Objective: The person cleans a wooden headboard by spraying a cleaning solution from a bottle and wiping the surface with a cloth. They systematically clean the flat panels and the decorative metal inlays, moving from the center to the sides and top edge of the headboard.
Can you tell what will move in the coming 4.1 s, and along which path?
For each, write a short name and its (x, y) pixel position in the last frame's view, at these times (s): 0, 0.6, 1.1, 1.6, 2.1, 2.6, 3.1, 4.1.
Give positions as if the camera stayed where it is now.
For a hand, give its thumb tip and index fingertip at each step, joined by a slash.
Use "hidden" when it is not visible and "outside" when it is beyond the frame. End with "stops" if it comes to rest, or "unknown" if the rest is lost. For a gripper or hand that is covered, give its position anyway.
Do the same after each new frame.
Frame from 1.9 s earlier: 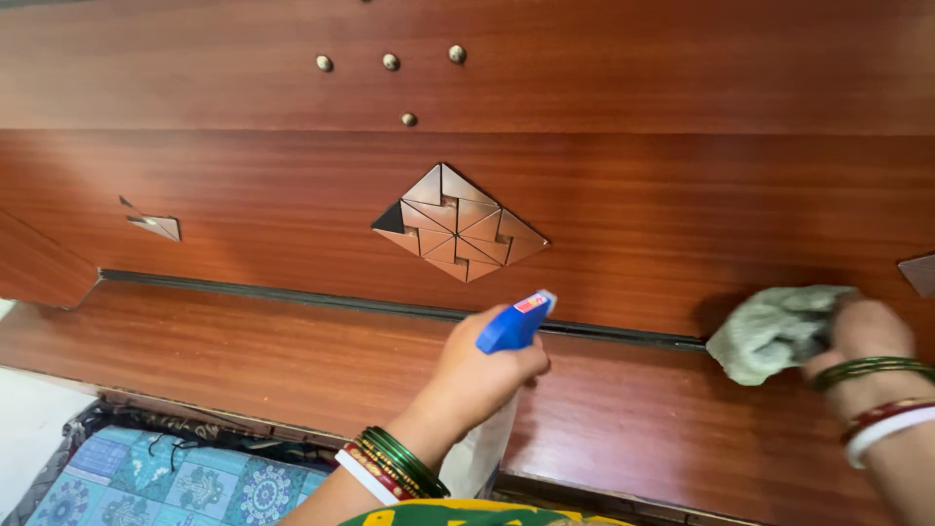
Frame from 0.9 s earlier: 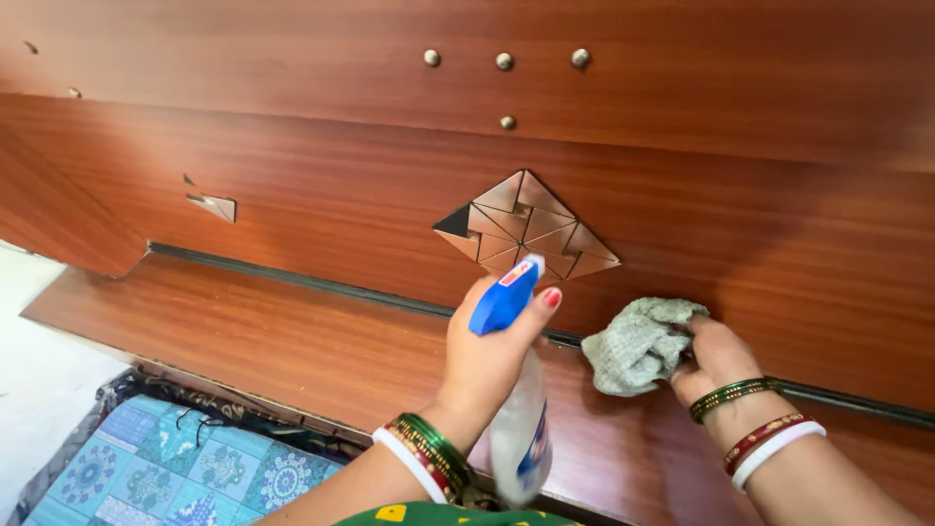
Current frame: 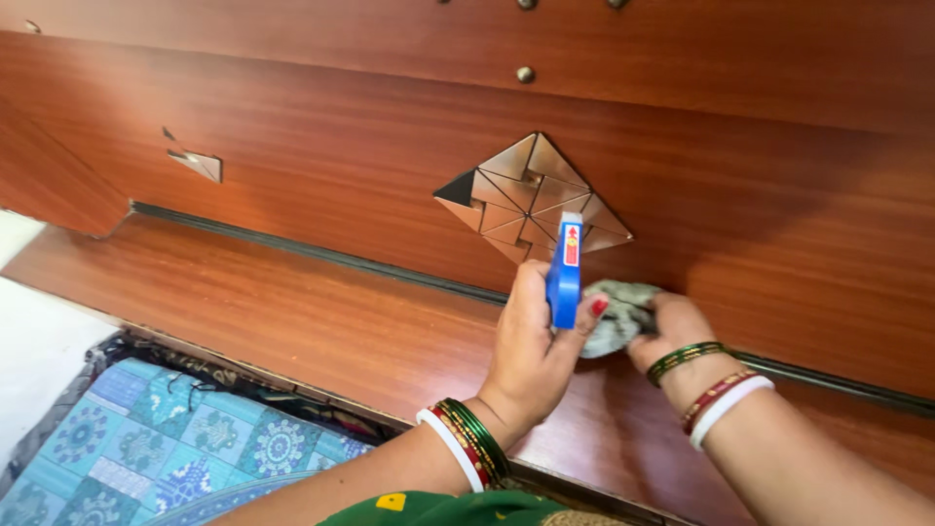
Colin spray bottle with blue trigger: (564, 314) (549, 390) (538, 400) (549, 406) (566, 400) (520, 372) (516, 384) (639, 398)
pale grey-green cleaning cloth: (617, 314) (584, 410) (583, 387) (605, 393) (619, 404) (837, 375) (605, 322) (671, 417)
left hand: (599, 300)/(566, 286) (598, 328)/(592, 293) (589, 313)/(585, 290) (610, 331)/(600, 310) (636, 347)/(589, 315) (566, 304)/(553, 274) (579, 318)/(570, 291) (715, 354)/(686, 316)
right hand: (649, 292)/(632, 282) (574, 392)/(535, 342) (543, 411)/(537, 327) (554, 385)/(572, 341) (582, 383)/(588, 342) (822, 349)/(861, 353) (606, 296)/(608, 295) (711, 344)/(674, 342)

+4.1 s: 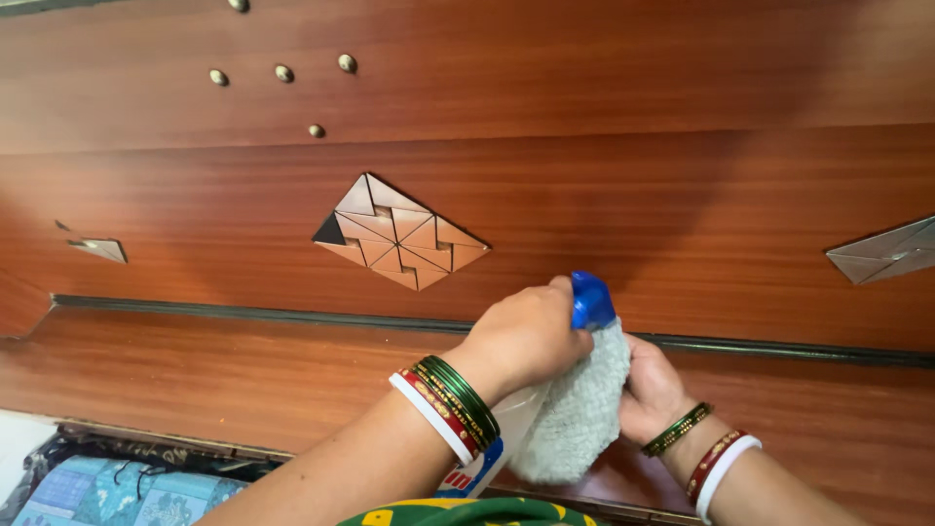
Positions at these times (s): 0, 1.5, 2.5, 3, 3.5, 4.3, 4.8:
Colin spray bottle with blue trigger: (522, 392) (544, 394) (489, 396) (465, 330) (436, 333) (426, 304) (435, 308)
pale grey-green cleaning cloth: (576, 405) (587, 417) (565, 413) (677, 362) (530, 324) (660, 336) (641, 351)
left hand: (581, 339)/(561, 306) (608, 354)/(579, 324) (567, 355)/(545, 314) (502, 291)/(494, 261) (459, 310)/(438, 286) (431, 284)/(401, 259) (444, 287)/(422, 258)
right hand: (605, 328)/(571, 331) (605, 353)/(575, 358) (586, 349)/(550, 351) (740, 325)/(710, 305) (535, 305)/(530, 297) (609, 329)/(617, 320) (595, 362)/(599, 331)

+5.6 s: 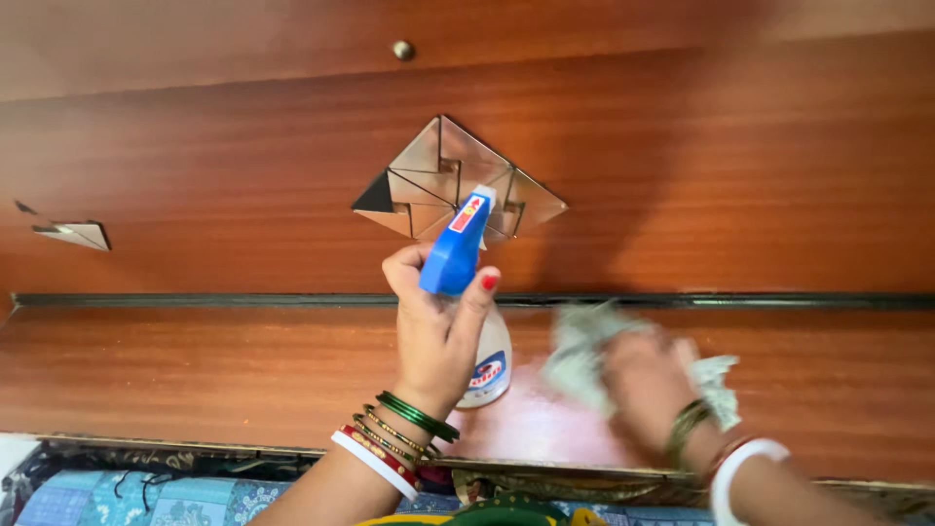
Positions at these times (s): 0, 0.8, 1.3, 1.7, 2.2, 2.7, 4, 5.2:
Colin spray bottle with blue trigger: (470, 307) (471, 394) outside outside outside outside (377, 524) (374, 508)
pale grey-green cleaning cloth: (621, 362) (626, 369) (764, 348) (521, 340) (667, 341) (677, 283) hidden (432, 352)
left hand: (489, 276)/(440, 253) (483, 307)/(471, 266) (432, 460)/(417, 425) (423, 495)/(417, 439) (444, 479)/(425, 439) (421, 493)/(400, 468) (395, 474)/(375, 441) (381, 459)/(357, 433)
right hand: (633, 420)/(621, 394) (626, 386)/(624, 356) (771, 354)/(768, 324) (479, 355)/(477, 324) (667, 349)/(638, 326) (675, 302)/(667, 275) unknown

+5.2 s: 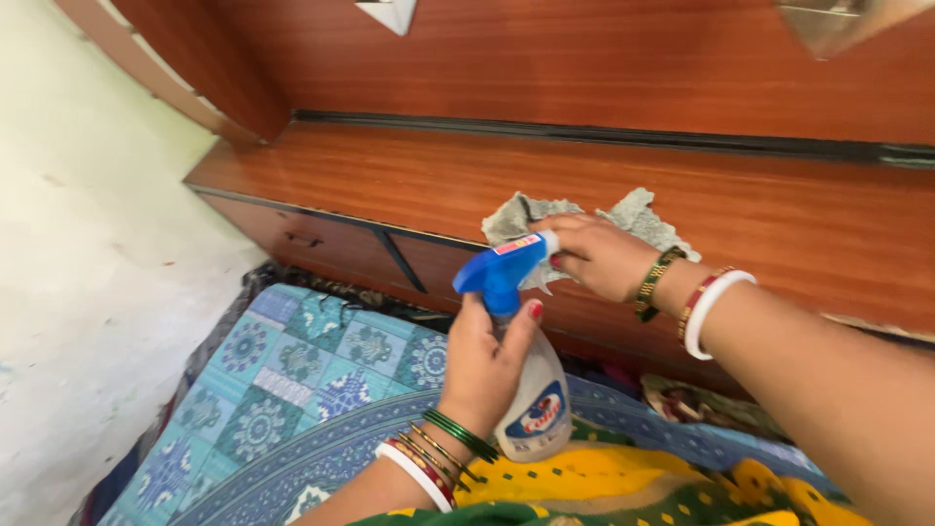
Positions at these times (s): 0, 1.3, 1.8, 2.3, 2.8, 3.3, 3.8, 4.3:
Colin spray bottle with blue trigger: (520, 351) (529, 339) (539, 349) (559, 351) (571, 349) (584, 350) (710, 359) (765, 328)
pale grey-green cleaning cloth: (577, 234) (611, 159) (836, 272) (687, 274) (821, 251) outside (843, 328) outside
left hand: (535, 308)/(510, 282) (553, 297)/(530, 274) (561, 298)/(534, 264) (586, 302)/(558, 261) (595, 306)/(569, 278) (609, 306)/(581, 274) (746, 292)/(714, 254) (798, 259)/(760, 225)
right hand: (558, 266)/(531, 242) (582, 189)/(603, 151) (797, 269)/(820, 243) (622, 278)/(639, 233) (782, 201)/(824, 165) outside (789, 302)/(805, 267) outside

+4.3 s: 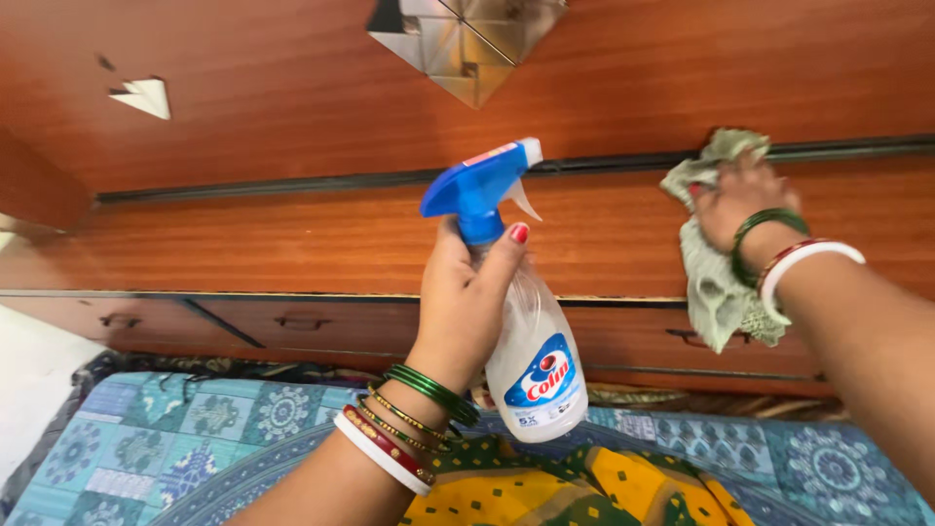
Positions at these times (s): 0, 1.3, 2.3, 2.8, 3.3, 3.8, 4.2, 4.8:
Colin spray bottle with blue trigger: (514, 297) (286, 302) (208, 323) (266, 317) (266, 267) (240, 231) (229, 235) (193, 279)
pale grey-green cleaning cloth: (723, 241) (620, 218) (409, 274) (548, 272) (526, 129) (540, 125) (474, 130) (492, 193)
left hand: (518, 234)/(499, 211) (281, 245)/(277, 228) (195, 268)/(191, 249) (247, 260)/(246, 244) (246, 215)/(247, 197) (219, 181)/(222, 162) (215, 185)/(214, 142) (197, 218)/(212, 164)
right hand: (699, 193)/(724, 163) (520, 221)/(571, 181) (357, 349)/(320, 284) (520, 285)/(516, 261) (498, 186)/(510, 153) (513, 188)/(541, 118) (435, 206)/(433, 142) (484, 260)/(487, 209)

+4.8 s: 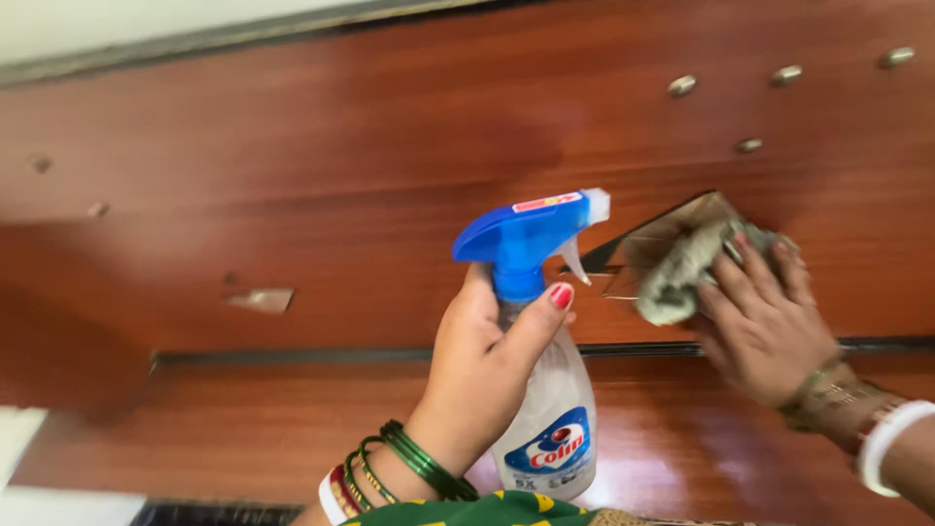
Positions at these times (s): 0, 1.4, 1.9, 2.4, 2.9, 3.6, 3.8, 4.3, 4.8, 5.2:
Colin spray bottle with blue trigger: (536, 355) (670, 380) (551, 381) (507, 372) (550, 363) (576, 362) (572, 357) (569, 375) (556, 379) (551, 376)
pale grey-green cleaning cloth: (709, 267) (657, 221) (685, 213) (630, 244) (642, 266) (663, 270) (691, 302) (726, 279) (761, 234) (790, 289)
left hand: (563, 296)/(543, 245) (670, 311)/(609, 280) (550, 316)/(508, 279) (518, 301)/(486, 254) (564, 296)/(527, 249) (597, 298)/(559, 256) (597, 298)/(563, 269) (593, 337)/(564, 315) (580, 343)/(558, 330) (573, 346)/(556, 332)
right hand: (702, 334)/(702, 283) (646, 255)/(604, 225) (679, 253)/(655, 210) (648, 275)/(632, 239) (644, 248)/(658, 226) (691, 219)/(685, 226) (726, 251)/(718, 250) (771, 203)/(760, 206) (763, 201)/(815, 163) (801, 255)/(845, 238)

